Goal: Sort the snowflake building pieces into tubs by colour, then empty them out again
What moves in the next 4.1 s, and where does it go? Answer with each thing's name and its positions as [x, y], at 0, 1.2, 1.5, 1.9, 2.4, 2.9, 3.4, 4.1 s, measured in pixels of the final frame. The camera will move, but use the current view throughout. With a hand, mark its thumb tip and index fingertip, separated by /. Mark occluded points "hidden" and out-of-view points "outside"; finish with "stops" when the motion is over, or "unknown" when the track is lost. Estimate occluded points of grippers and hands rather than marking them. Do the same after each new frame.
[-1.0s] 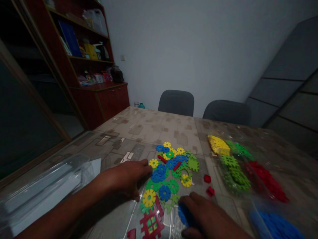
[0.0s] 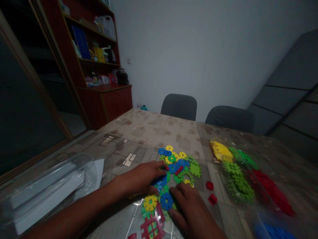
bunch of blue snowflake pieces: [161, 182] [162, 180] [162, 177] [161, 180] [162, 181] [176, 201] [202, 183] [315, 230]
left hand: [156, 196]/[169, 176] [157, 176]/[157, 179] [163, 175]/[164, 172] [159, 186]/[162, 176] [159, 187]/[163, 177] [170, 214]/[168, 196] [173, 195]/[173, 193] [160, 177]/[166, 173]
right hand: [173, 212]/[168, 195] outside/[197, 232] [208, 238]/[196, 225] [205, 225]/[196, 220] [199, 217]/[194, 207] [184, 210]/[184, 206] [205, 186]/[198, 178] [313, 221]/[298, 212]

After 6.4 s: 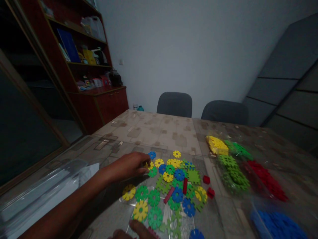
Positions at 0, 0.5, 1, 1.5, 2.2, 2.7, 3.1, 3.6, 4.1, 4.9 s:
red window-shaped piece: [155, 208] [164, 185] [165, 172] stops
bunch of green snowflake pieces: hidden hidden [151, 200] [145, 186] [148, 205] [150, 200] [152, 201] [157, 201] [159, 200] [161, 199]
red rod: [169, 195] [169, 195] [169, 195] [169, 195] [168, 194] hidden hidden hidden hidden [169, 184]
left hand: [147, 171]/[149, 168] [144, 182]/[149, 174] [139, 193]/[147, 181] [141, 187]/[150, 184] [142, 205]/[156, 199] [145, 192]/[153, 190] [142, 201]/[152, 194] [143, 215]/[154, 192] [148, 200]/[155, 193] [153, 202]/[159, 187]

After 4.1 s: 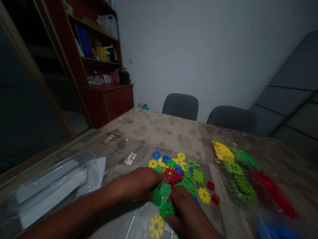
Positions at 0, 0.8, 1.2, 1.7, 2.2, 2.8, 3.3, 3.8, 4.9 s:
bunch of green snowflake pieces: [162, 200] [164, 200] [164, 197] [166, 206] [171, 201] [176, 194] [254, 162] hidden hidden
left hand: [152, 199]/[159, 193] [156, 202]/[163, 187] [156, 191]/[160, 185] [156, 217]/[170, 204] [157, 209]/[163, 200] [172, 201]/[172, 189] [172, 187]/[177, 183] [163, 178]/[168, 173] [151, 177]/[160, 168]
right hand: [170, 222]/[163, 197] [173, 218]/[169, 203] [175, 215]/[170, 208] [187, 211]/[175, 199] [183, 202]/[179, 199] [181, 199]/[175, 193] [255, 163]/[252, 159] unknown

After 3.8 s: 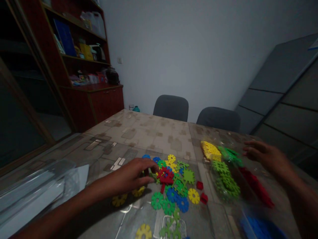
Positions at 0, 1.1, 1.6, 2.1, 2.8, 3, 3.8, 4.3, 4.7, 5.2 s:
red window-shaped piece: [165, 175] [165, 175] [159, 175] [163, 171] [227, 159] [264, 171] hidden hidden hidden hidden
left hand: [151, 182]/[157, 176] [140, 182]/[149, 172] [144, 189]/[145, 190] [142, 190]/[146, 185] [143, 190]/[150, 184] [143, 191]/[149, 184] [134, 195]/[145, 183] [134, 198]/[143, 189] [134, 217]/[145, 197] [137, 195]/[145, 187]

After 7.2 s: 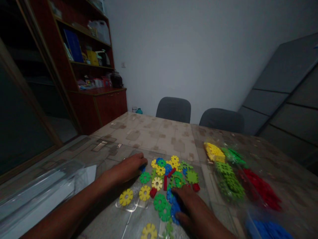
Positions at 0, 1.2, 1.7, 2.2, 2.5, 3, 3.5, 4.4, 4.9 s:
small stack of blue snowflake pieces: [176, 210] [184, 219] [171, 198] [205, 177] [281, 202] hidden hidden hidden hidden
small red cube: [196, 187] [196, 187] [196, 187] [196, 187] [196, 187] [196, 187] hidden hidden [170, 194]
small red cube: [187, 201] [187, 201] [187, 201] [187, 201] [187, 201] [187, 201] [187, 201] [186, 191] [168, 201]
small red cube: [153, 193] [153, 193] [153, 193] [153, 193] [153, 193] [153, 193] [153, 193] [155, 186] [163, 195]
left hand: [137, 173]/[145, 170] [150, 180]/[150, 180] [159, 202]/[159, 196] [167, 197]/[170, 196] [166, 193]/[167, 196] [156, 180]/[158, 180] [136, 183]/[144, 172] [152, 191]/[155, 188] [161, 204]/[162, 197]
right hand: [182, 219]/[172, 194] [194, 228]/[186, 209] [178, 208]/[173, 199] [208, 182]/[204, 179] [283, 202]/[274, 194] unknown

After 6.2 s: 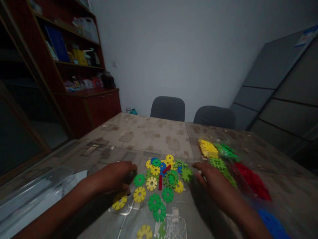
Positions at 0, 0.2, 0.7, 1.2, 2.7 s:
red rod: [160, 183] [160, 183] [160, 183] [159, 186] [233, 160]
red rod: [167, 169] [167, 169] [165, 168] hidden [235, 161]
left hand: [126, 192]/[136, 176] [127, 196]/[136, 179] [135, 191]/[141, 182] [136, 187]/[141, 181] [135, 185]/[142, 180]
right hand: [198, 172]/[193, 168] [185, 174]/[180, 172] [167, 171]/[164, 172] [162, 179]/[161, 180] [235, 166]/[236, 168]

